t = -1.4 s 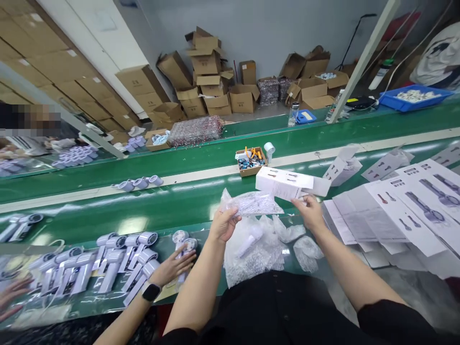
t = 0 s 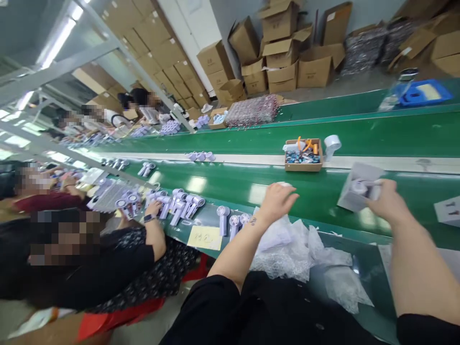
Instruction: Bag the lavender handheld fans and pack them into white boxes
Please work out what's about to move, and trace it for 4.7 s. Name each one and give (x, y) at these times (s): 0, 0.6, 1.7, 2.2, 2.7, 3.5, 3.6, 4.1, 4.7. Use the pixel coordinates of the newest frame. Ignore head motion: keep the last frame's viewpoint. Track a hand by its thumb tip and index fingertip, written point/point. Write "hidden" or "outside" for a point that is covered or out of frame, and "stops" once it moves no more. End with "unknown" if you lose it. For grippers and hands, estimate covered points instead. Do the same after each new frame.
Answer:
white fan box: (359, 189) (407, 200) stops
lavender handheld fan: (234, 226) (231, 229) outside (346, 341) outside (340, 336) (340, 340) outside outside
left hand: (295, 196)/(294, 191) (234, 240)/(229, 240) (353, 301)/(350, 300) (333, 301)/(332, 297) (325, 297)/(328, 300) (316, 282)/(321, 288) (326, 299)/(328, 301) (327, 315)/(330, 311) (345, 322)/(348, 326)
right hand: (362, 199)/(374, 185) (342, 226)/(343, 218) outside/(367, 326) (348, 331)/(338, 304) (328, 320)/(330, 304) (348, 312)/(354, 306) (343, 309)/(348, 306) outside outside

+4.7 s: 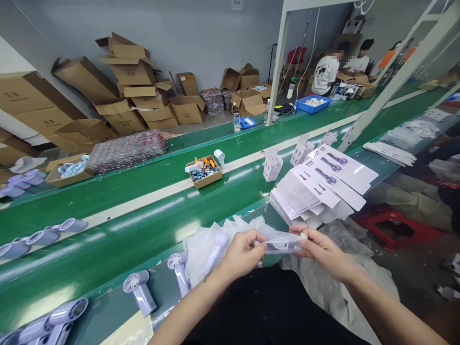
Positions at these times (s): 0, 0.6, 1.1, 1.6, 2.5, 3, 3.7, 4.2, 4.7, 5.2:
lavender handheld fan: (279, 243) (251, 237) (204, 223) (246, 199) (250, 205) (247, 173) hidden hidden hidden hidden
white fan box: hidden (297, 198) (256, 204) (250, 206) (248, 204) (244, 176) (260, 167) stops
lavender handheld fan: (179, 272) (179, 272) (179, 272) (179, 272) (179, 272) (180, 274) (212, 247) (289, 254) (289, 251) (278, 248)
left hand: (263, 243)/(267, 246) (241, 228)/(242, 227) (178, 219)/(180, 220) (249, 205)/(246, 200) (257, 212)/(247, 200) (169, 256)/(176, 256) (204, 257)/(208, 265) (246, 217)/(247, 216) (259, 231)/(259, 229) (244, 220)/(242, 221)
right hand: (300, 240)/(294, 237) (308, 208)/(320, 207) (264, 216)/(269, 213) (247, 217)/(249, 201) (248, 219)/(250, 199) (247, 178)/(246, 168) (224, 229)/(225, 230) (282, 240)/(280, 238) (283, 236)/(282, 236) (273, 240)/(267, 237)

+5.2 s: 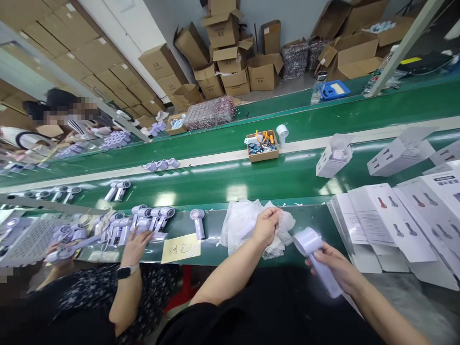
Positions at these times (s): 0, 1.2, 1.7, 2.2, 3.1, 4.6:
lavender handheld fan: (317, 260) (289, 289) (287, 292) (291, 301) (285, 221) (296, 158)
white fan box: hidden hidden hidden hidden (387, 215) (307, 170)
left hand: (287, 215)/(285, 214) (280, 248)/(281, 250) (268, 276)/(276, 272) (275, 279)/(286, 263) (277, 211)/(277, 211) (282, 154)/(280, 155)
right hand: (315, 254)/(308, 245) (281, 281)/(284, 261) (284, 275)/(288, 266) (282, 273)/(285, 277) (405, 258)/(398, 235) (305, 172)/(312, 159)

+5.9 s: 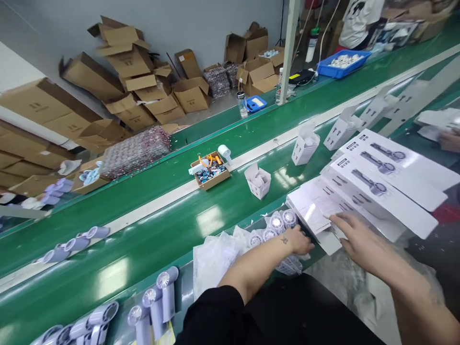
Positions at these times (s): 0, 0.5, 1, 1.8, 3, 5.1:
bagged lavender fan: (292, 228) (291, 226) (265, 217) (211, 198) (238, 196) hidden
white fan box: (313, 204) (314, 202) (303, 210) (234, 203) (237, 195) (245, 191)
bagged lavender fan: (277, 225) (277, 225) (277, 225) (277, 225) (277, 225) (284, 242)
left hand: (308, 250)/(306, 245) (317, 244)/(319, 242) unknown
right hand: (342, 234)/(326, 215) (316, 233)/(307, 233) (320, 206)/(318, 201) (233, 195)/(228, 181) (246, 201)/(238, 187) (317, 256)/(315, 257)

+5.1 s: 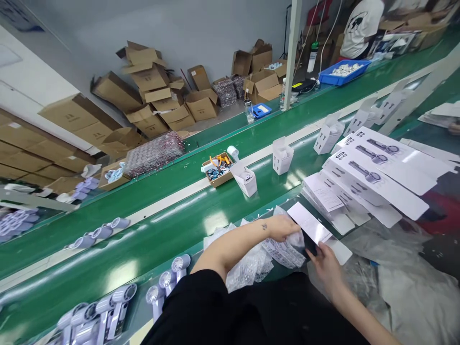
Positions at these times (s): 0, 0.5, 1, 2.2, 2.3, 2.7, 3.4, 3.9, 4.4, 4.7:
bagged lavender fan: (289, 230) (284, 215) (274, 204) (283, 208) (269, 201) (220, 190) hidden hidden hidden hidden
white fan box: (316, 231) (304, 202) (282, 207) (276, 206) (266, 200) (222, 193) (222, 189) stops
bagged lavender fan: (282, 249) (282, 249) (282, 249) (282, 249) (282, 249) (282, 249) (281, 237) (265, 220) (308, 193) (299, 192)
white fan box: hidden hidden hidden (325, 195) (325, 195) (325, 195) (302, 203) (298, 212) (293, 218) (288, 217)
left hand: (284, 237)/(297, 233) (269, 210)/(264, 201) (261, 198)/(254, 193) (278, 215)/(281, 213) (266, 209)/(267, 208) (223, 196)/(224, 194) (289, 252)/(296, 251) (268, 223)/(261, 206) (309, 195)/(302, 181) (300, 188)/(295, 177)
right hand: (320, 243)/(319, 245) (296, 231)/(303, 214) (289, 224)/(292, 209) (327, 220)/(335, 219) (323, 215)/(330, 216) (324, 220)/(328, 225) (322, 208)/(325, 213) (313, 216)/(318, 207) (305, 213)/(307, 202) (300, 213)/(299, 203)

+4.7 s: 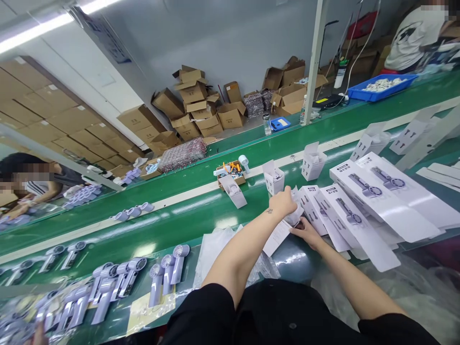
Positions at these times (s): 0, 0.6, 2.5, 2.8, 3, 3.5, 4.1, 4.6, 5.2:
bagged lavender fan: (293, 208) (275, 212) hidden hidden hidden hidden hidden hidden hidden
white fan box: (282, 231) (279, 219) (265, 183) stops
bagged lavender fan: (267, 266) (267, 266) (267, 266) (262, 259) (256, 251) (246, 230) (264, 235) (273, 231) (206, 206)
white fan box: hidden hidden hidden (269, 216) (262, 225) (265, 231) (269, 233) (275, 228) (205, 207)
left hand: (293, 204)/(291, 192) (275, 213)/(270, 201) unknown
right hand: (291, 228)/(294, 219) (282, 229)/(283, 212) unknown

